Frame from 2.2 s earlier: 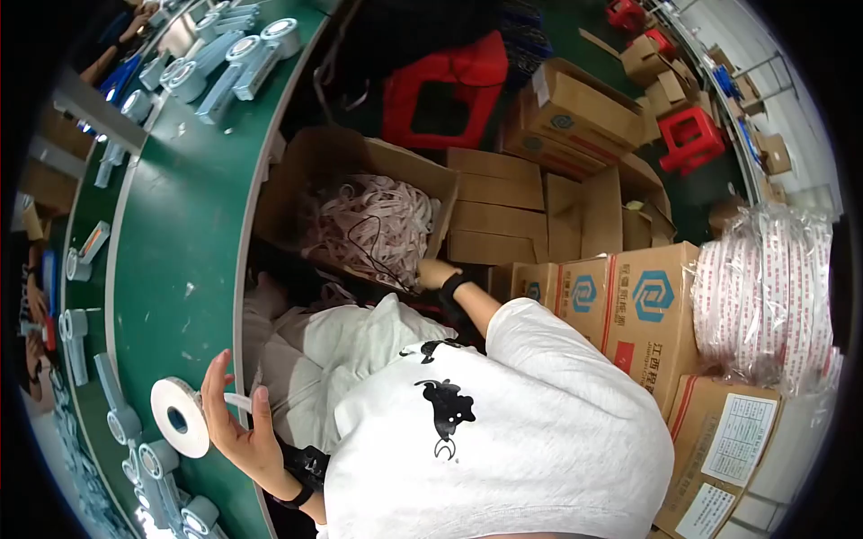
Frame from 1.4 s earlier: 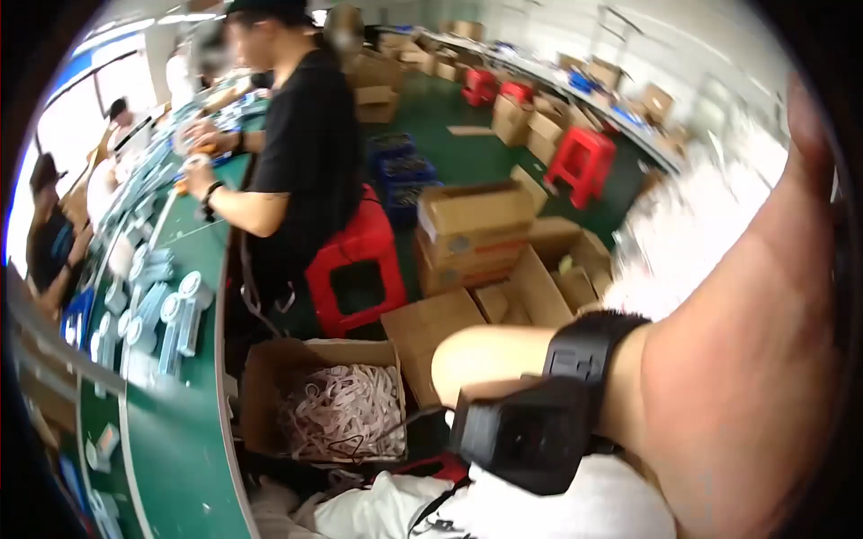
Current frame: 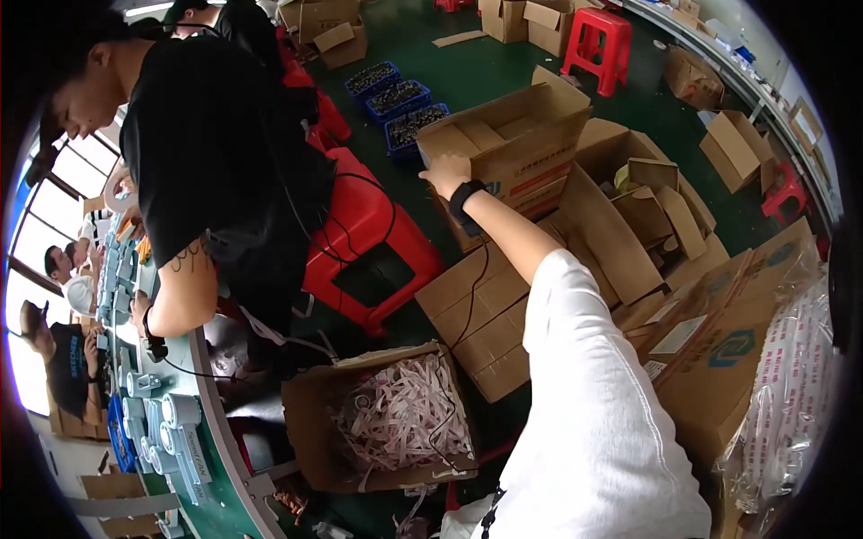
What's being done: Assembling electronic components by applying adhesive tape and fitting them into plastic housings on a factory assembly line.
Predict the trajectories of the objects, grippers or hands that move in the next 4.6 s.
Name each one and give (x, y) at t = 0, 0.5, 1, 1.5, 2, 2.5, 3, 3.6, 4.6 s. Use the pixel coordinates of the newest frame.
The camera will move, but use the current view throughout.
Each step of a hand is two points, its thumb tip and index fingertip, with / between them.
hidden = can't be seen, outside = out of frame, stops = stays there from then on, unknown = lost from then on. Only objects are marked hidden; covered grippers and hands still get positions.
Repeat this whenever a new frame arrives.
left hand: outside/(247, 537) outside outside outside outside outside outside/(247, 522) outside outside
right hand: (434, 173)/(440, 167) (477, 158)/(493, 159) (484, 153)/(504, 167) (488, 131)/(497, 149) (499, 136)/(508, 149) (511, 134)/(521, 144) (468, 161)/(480, 155) (405, 487)/(388, 466) outside

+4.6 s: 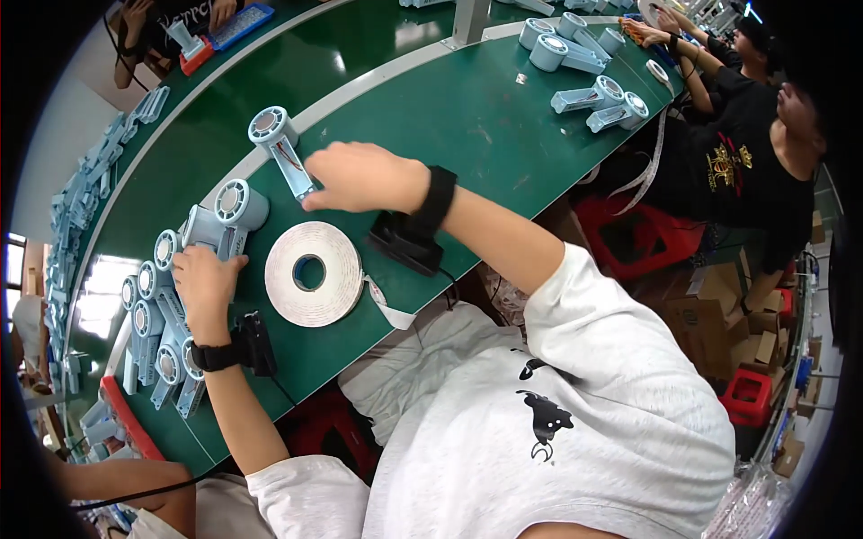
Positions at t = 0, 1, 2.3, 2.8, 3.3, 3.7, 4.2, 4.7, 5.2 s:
white foam tape roll: (311, 274) (307, 270) (289, 246) (304, 229) (297, 232) (299, 229) (325, 277) (291, 328) (291, 328)
orange battery with wire: hidden hidden (459, 112) (462, 169) (469, 169) (459, 158) (417, 141) (369, 247) (454, 272)
light blue fan housing: (280, 148) (276, 151) (276, 151) (276, 151) (276, 151) (276, 151) (276, 151) (289, 195) (343, 232)
left hand: (237, 263)/(192, 256) (339, 319)/(312, 280) (310, 266)/(303, 228) (333, 251)/(315, 229) (323, 252)/(313, 238) (330, 248)/(316, 239) (333, 276)/(318, 281) (283, 275)/(277, 268) (319, 253)/(311, 243)
right hand: (309, 208)/(328, 183) (347, 251)/(372, 220) (429, 132)/(433, 127) (402, 213)/(404, 180) (396, 231)/(387, 209) (370, 225)/(377, 191) (404, 124)/(390, 128) (360, 271)/(343, 256) (417, 285)/(404, 271)

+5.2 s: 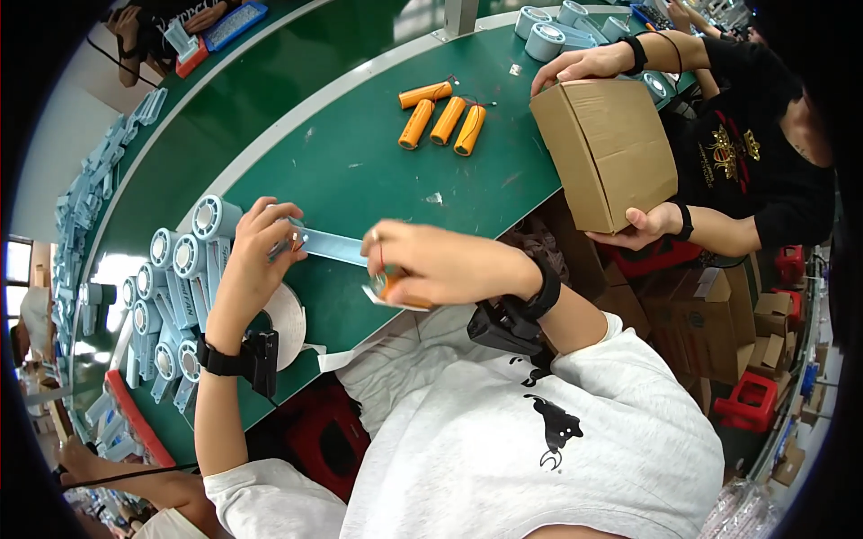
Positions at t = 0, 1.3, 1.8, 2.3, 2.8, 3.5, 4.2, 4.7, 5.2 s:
white foam tape roll: (282, 325) (282, 325) (282, 325) (271, 331) (225, 297) (296, 262) (349, 243) (373, 220) (373, 220)
orange battery with wire: (402, 290) (351, 265) (284, 90) (348, 132) (348, 132) (348, 132) (348, 132) (348, 132) hidden
orange battery with wire: (469, 129) (469, 129) (471, 125) (447, 259) (403, 323) (378, 270) (521, 90) (467, 162) (407, 249)
light blue fan housing: (310, 241) (324, 252) (268, 102) (390, 51) stops
light blue fan housing: (216, 236) (216, 236) (216, 236) (216, 236) (216, 236) (216, 236) (216, 236) (250, 261) (327, 297)
left hand: (300, 256)/(291, 247) (294, 245)/(301, 213) (244, 110)/(240, 84) (308, 365)/(282, 343) (268, 318)/(227, 283) (331, 278)/(308, 259) (375, 262)/(360, 251) (234, 273)/(244, 251) (309, 307)/(312, 302)
right hand: (391, 292)/(377, 276) (332, 249)/(311, 251) (442, 132)/(459, 115) (454, 237)/(418, 212) (375, 349)/(376, 329) (352, 265)/(349, 241) (568, 67)/(543, 52) (316, 344)/(313, 340) (433, 346)/(422, 334)

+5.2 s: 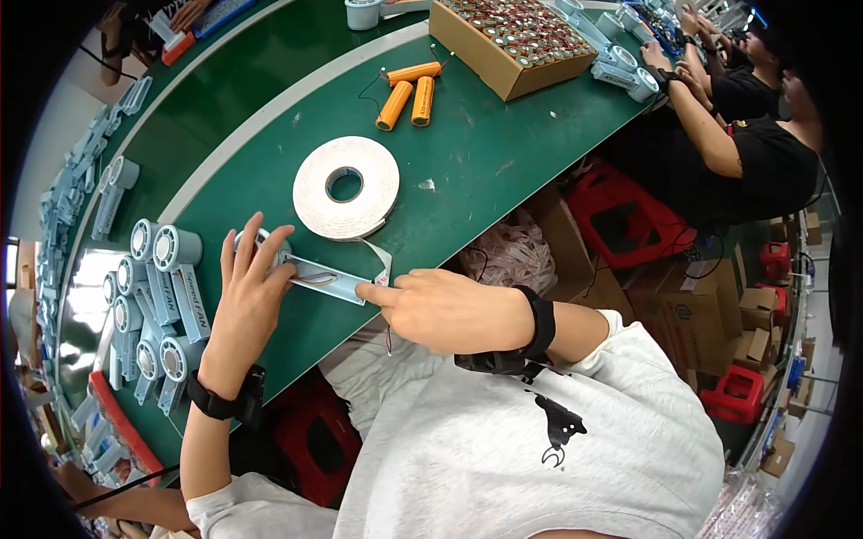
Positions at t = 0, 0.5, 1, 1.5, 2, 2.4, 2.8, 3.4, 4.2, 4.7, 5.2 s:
white foam tape roll: (345, 187) (345, 187) (345, 187) (345, 187) (345, 187) (345, 187) (287, 177) (243, 258) (305, 273) (312, 217) (312, 217)
orange battery with wire: (388, 172) (324, 278) (304, 283) (320, 282) (260, 112) (313, 51) (354, 23) stops
orange battery with wire: (422, 101) (422, 101) (422, 101) (422, 101) (440, 89) (496, 127) (413, 264) (330, 229) (364, 106) (229, 392) (266, 384)
light blue fan housing: (299, 269) (293, 274) (282, 281) (287, 283) (227, 120) (290, 65) (325, 38) stops
light blue fan housing: (182, 271) (182, 271) (182, 271) (182, 271) (182, 271) (182, 271) (182, 271) (182, 271) (182, 271) (182, 271) (194, 295)
left hand: (280, 284)/(283, 275) (290, 286)/(281, 289) (286, 288)/(269, 292) (284, 285)/(278, 260) (182, 156)/(186, 110) (251, 114)/(257, 55) (297, 231)/(286, 164) (294, 285)/(247, 244) (313, 274)/(295, 274) (190, 236)/(197, 216) (180, 307)/(190, 285)
right hand: (416, 323)/(404, 310) (343, 277)/(323, 255) (324, 273)/(324, 259) (333, 267)/(314, 259) (415, 116)/(429, 106) (456, 123)/(461, 130) (362, 290)/(370, 278) (331, 245)/(323, 210) (382, 65)/(372, 67) (250, 396)/(252, 390) (259, 357)/(254, 350)

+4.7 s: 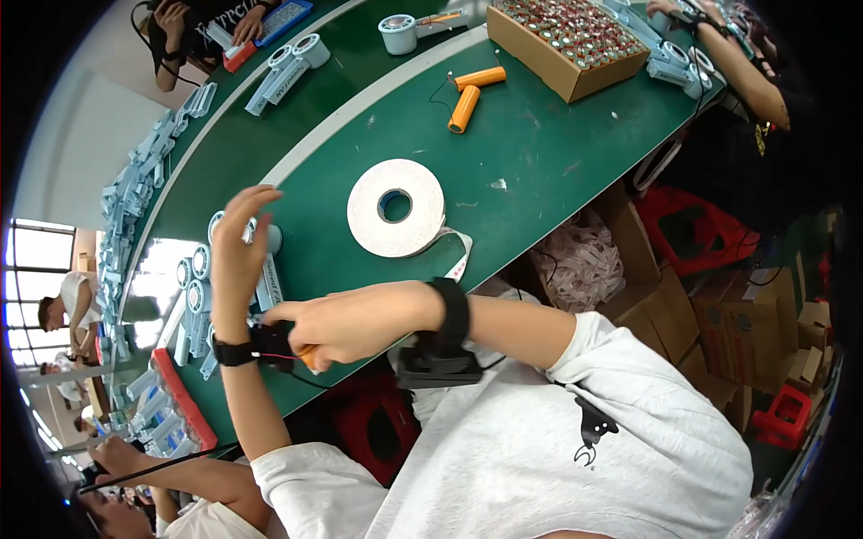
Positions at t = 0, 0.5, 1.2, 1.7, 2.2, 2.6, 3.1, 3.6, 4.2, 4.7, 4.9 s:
white foam tape roll: (395, 208) (395, 208) (395, 208) (395, 208) (395, 208) (395, 208) (395, 208) (394, 205) (331, 250) (335, 257) (355, 254)
orange battery with wire: (310, 356) (350, 346) (424, 326) (337, 332) (352, 332) (366, 319) (352, 50) (438, 17) stops
orange battery with wire: (464, 108) (464, 108) (464, 108) (464, 108) (464, 108) (464, 108) (464, 159) (462, 226) (503, 196) (408, 173) (400, 190)
light blue fan housing: (267, 263) (273, 276) (355, 287) (340, 294) (338, 312) (343, 309) (331, 70) (412, 34) stops
left hand: (270, 223)/(277, 205) (256, 287)/(268, 268) (347, 297)/(341, 293) (352, 293)/(336, 300) (347, 296)/(326, 303) (323, 290)/(327, 249) (316, 95)/(303, 64) (400, 264)/(383, 206) (364, 274)/(340, 252) (363, 281)/(344, 266) (375, 279)/(355, 264)
right hand: (323, 366)/(325, 361) (331, 334)/(328, 327) (450, 317)/(429, 309) (383, 283)/(371, 272) (385, 273)/(364, 270) (398, 268)/(355, 264) (431, 115)/(434, 101) (447, 241)/(459, 215) (493, 222)/(480, 196) (396, 191)/(393, 169) (384, 160)/(377, 156)

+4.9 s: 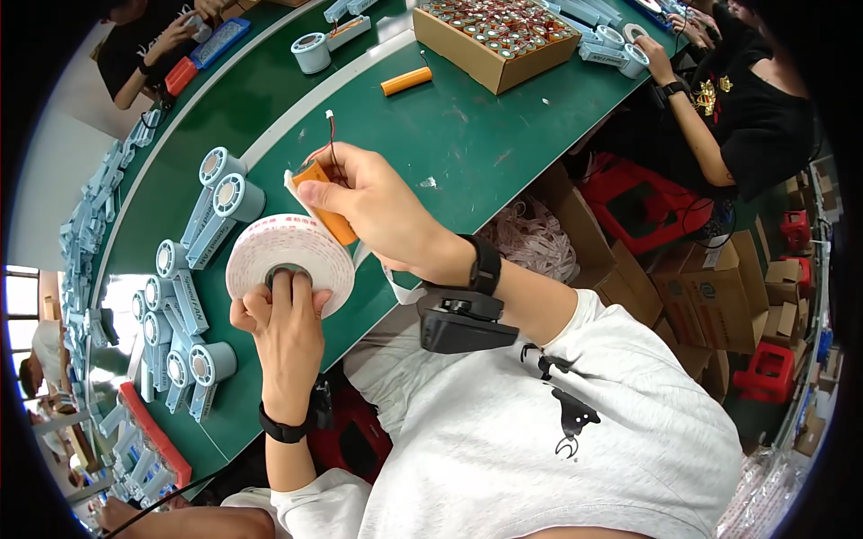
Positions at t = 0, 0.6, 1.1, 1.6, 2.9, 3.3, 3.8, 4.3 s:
white foam tape roll: (290, 269) (274, 298) (286, 330) (286, 330) (286, 330) (286, 330) (286, 330) (278, 329)
orange battery with wire: (325, 203) (192, 254) (378, 253) (333, 185) (337, 233) (340, 225) (287, 61) (319, 38)
orange battery with wire: (406, 81) (406, 81) (406, 81) (406, 81) (406, 81) (406, 81) (383, 150) (358, 249)
light blue fan housing: (229, 213) (232, 198) (287, 234) (308, 229) (301, 238) (308, 225) (272, 77) (296, 58)
left hand: (315, 293)/(295, 279) (280, 327)/(277, 319) (273, 246)/(280, 229) (299, 245)/(300, 234) (288, 225)/(277, 227) (291, 248)/(285, 191) (258, 95)/(243, 80) (323, 365)/(277, 335)
right hand: (307, 176)/(302, 172) (201, 274)/(206, 261) (396, 259)/(391, 247) (322, 193)/(318, 171) (325, 224)/(318, 218) (337, 228)/(317, 225) (377, 85)/(387, 91) (354, 272)/(345, 244)

